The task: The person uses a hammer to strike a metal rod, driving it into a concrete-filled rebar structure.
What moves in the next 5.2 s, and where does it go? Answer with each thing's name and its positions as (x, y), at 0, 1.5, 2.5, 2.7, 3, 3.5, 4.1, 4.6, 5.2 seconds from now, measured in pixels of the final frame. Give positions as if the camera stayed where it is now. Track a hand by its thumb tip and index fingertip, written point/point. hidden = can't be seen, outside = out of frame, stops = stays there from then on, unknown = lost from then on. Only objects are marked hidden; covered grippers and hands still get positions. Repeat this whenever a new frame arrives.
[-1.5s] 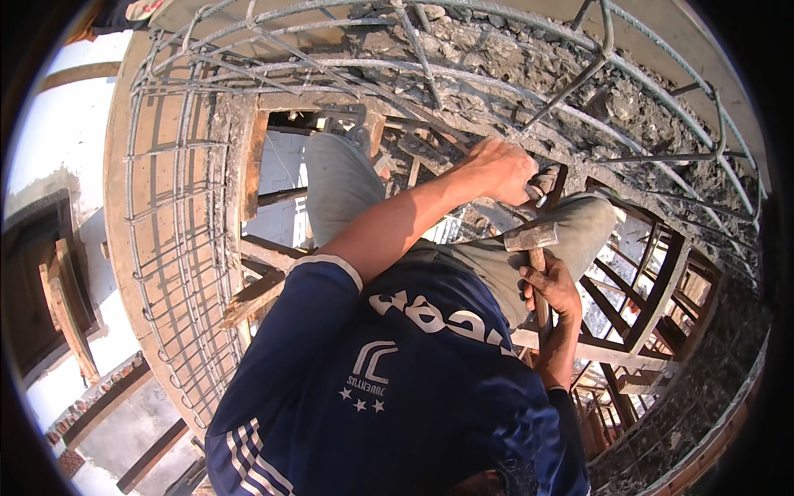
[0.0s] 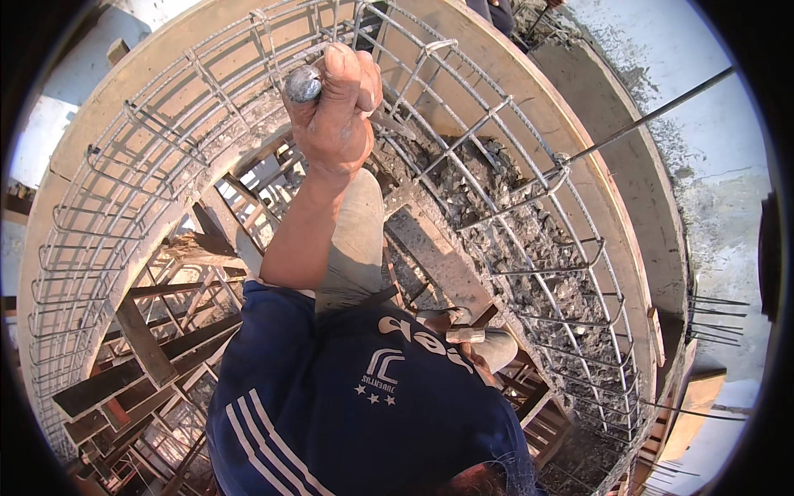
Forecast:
hammer with wooden handle: (466, 345) (720, 297) (555, 308) (555, 310) (543, 311) (534, 317) (518, 319) (504, 313) (502, 311)
long steel chisel rod: (325, 99) (459, 123) (327, 122) (337, 121) (375, 175) (322, 136) (322, 131) (339, 128) (369, 105)
left hand: (326, 64)/(360, 106) (505, 120)/(483, 130) (280, 85)/(310, 122) (287, 93)/(321, 120) (382, 141)/(381, 163) (275, 111)/(303, 141) (286, 91)/(309, 127) (296, 86)/(321, 116) (357, 63)/(367, 100)
right hand: (459, 354)/(453, 352) (701, 235)/(712, 200) (541, 305)/(549, 297) (540, 307)/(547, 301) (529, 307)/(536, 301) (518, 314)/(524, 310) (501, 319)/(509, 314) (492, 313)/(498, 308) (487, 315)/(494, 309)

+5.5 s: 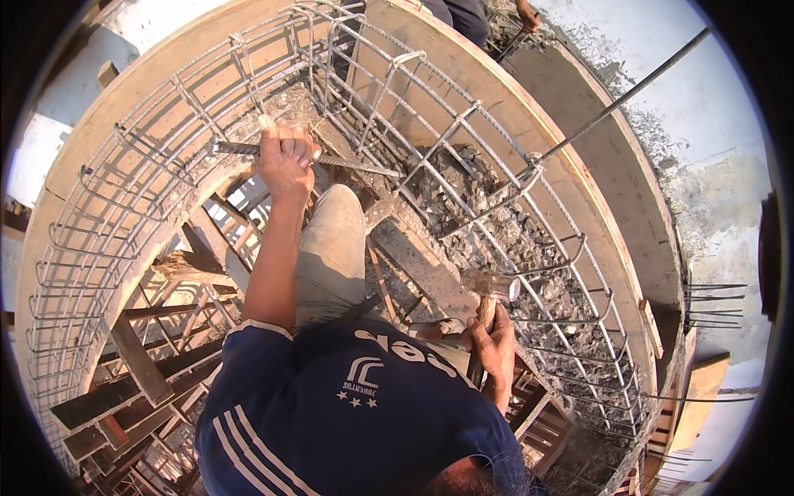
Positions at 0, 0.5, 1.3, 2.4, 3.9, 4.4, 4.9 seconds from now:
hammer with wooden handle: (485, 316) (472, 316) (464, 323) (461, 330) (462, 365) stops
long steel chisel rod: (304, 156) (299, 126) (297, 146) (305, 119) (378, 254) (388, 253) (387, 255)
left hand: (257, 118)/(281, 153) (259, 73)/(276, 114) (229, 104)/(241, 126) (255, 51)/(260, 93) (391, 290)/(376, 267) (392, 295)/(389, 274) (404, 308)/(397, 283)
right hand: (471, 319)/(477, 313) (460, 322)/(466, 315) (454, 328)/(459, 326) (450, 333)/(454, 332) (457, 364)/(457, 363) stops

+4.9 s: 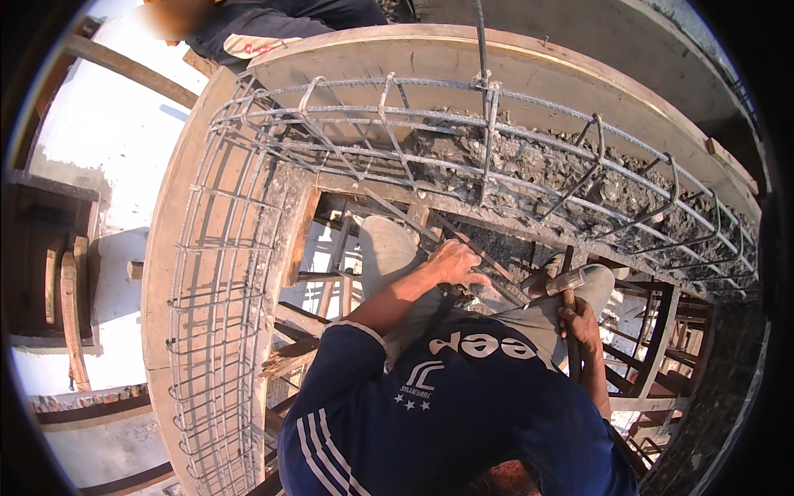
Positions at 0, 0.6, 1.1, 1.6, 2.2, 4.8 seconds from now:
long steel chisel rod: (447, 249) (445, 248) (453, 252) (467, 221) (445, 221) (349, 183)
left hand: (487, 288)/(472, 267) (478, 269)/(459, 252) (493, 286)/(470, 261) (495, 246)/(466, 221) (471, 247)/(447, 221) (324, 196)/(374, 173)

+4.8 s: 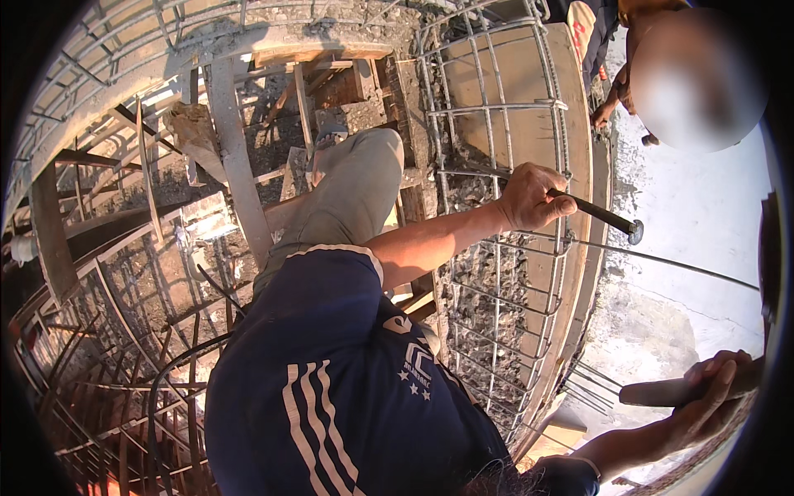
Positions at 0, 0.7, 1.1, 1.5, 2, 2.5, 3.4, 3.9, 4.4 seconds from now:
hammer with wooden handle: (713, 384) (701, 378) (693, 374) (624, 299) (673, 423) (531, 394) (409, 347) (404, 339) (402, 340)
long steel chisel rod: (552, 195) (555, 190) (545, 200) (542, 194) (541, 200) (538, 200) (577, 199) (559, 252) (555, 252)
left hand: (572, 203)/(539, 196) (577, 203)/(547, 198) (559, 213)/(531, 202) (559, 212)/(532, 198) (559, 222)/(531, 207) (554, 221)/(532, 204) (606, 203)/(550, 194) (583, 272)/(554, 264) (567, 308)/(519, 277)

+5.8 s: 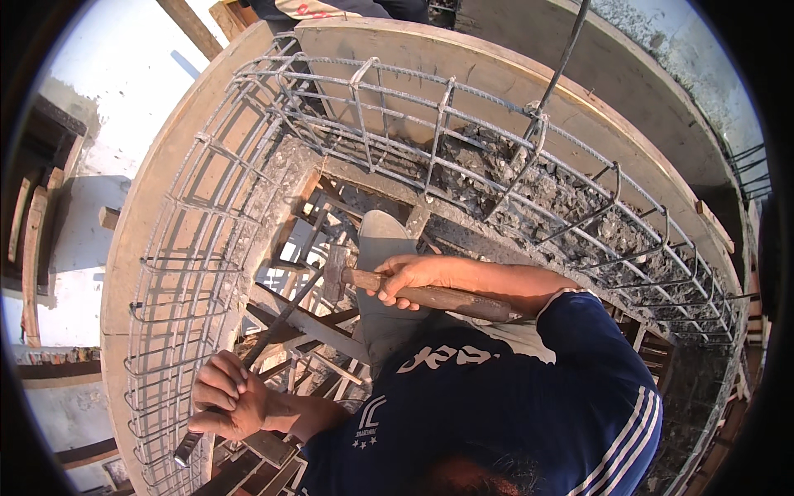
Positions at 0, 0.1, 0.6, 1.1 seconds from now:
hammer with wooden handle: (391, 286) (385, 271) (390, 259) (410, 221)
long steel chisel rod: (252, 357) (250, 366) (287, 334) (308, 322)
left hand: (189, 426)/(234, 406) (188, 417)/(233, 406) (228, 343)/(271, 356) (299, 305)/(320, 326)
right hand: (383, 296)/(374, 291) (372, 272)/(368, 274) (368, 246)/(370, 252) (400, 205)/(400, 208)

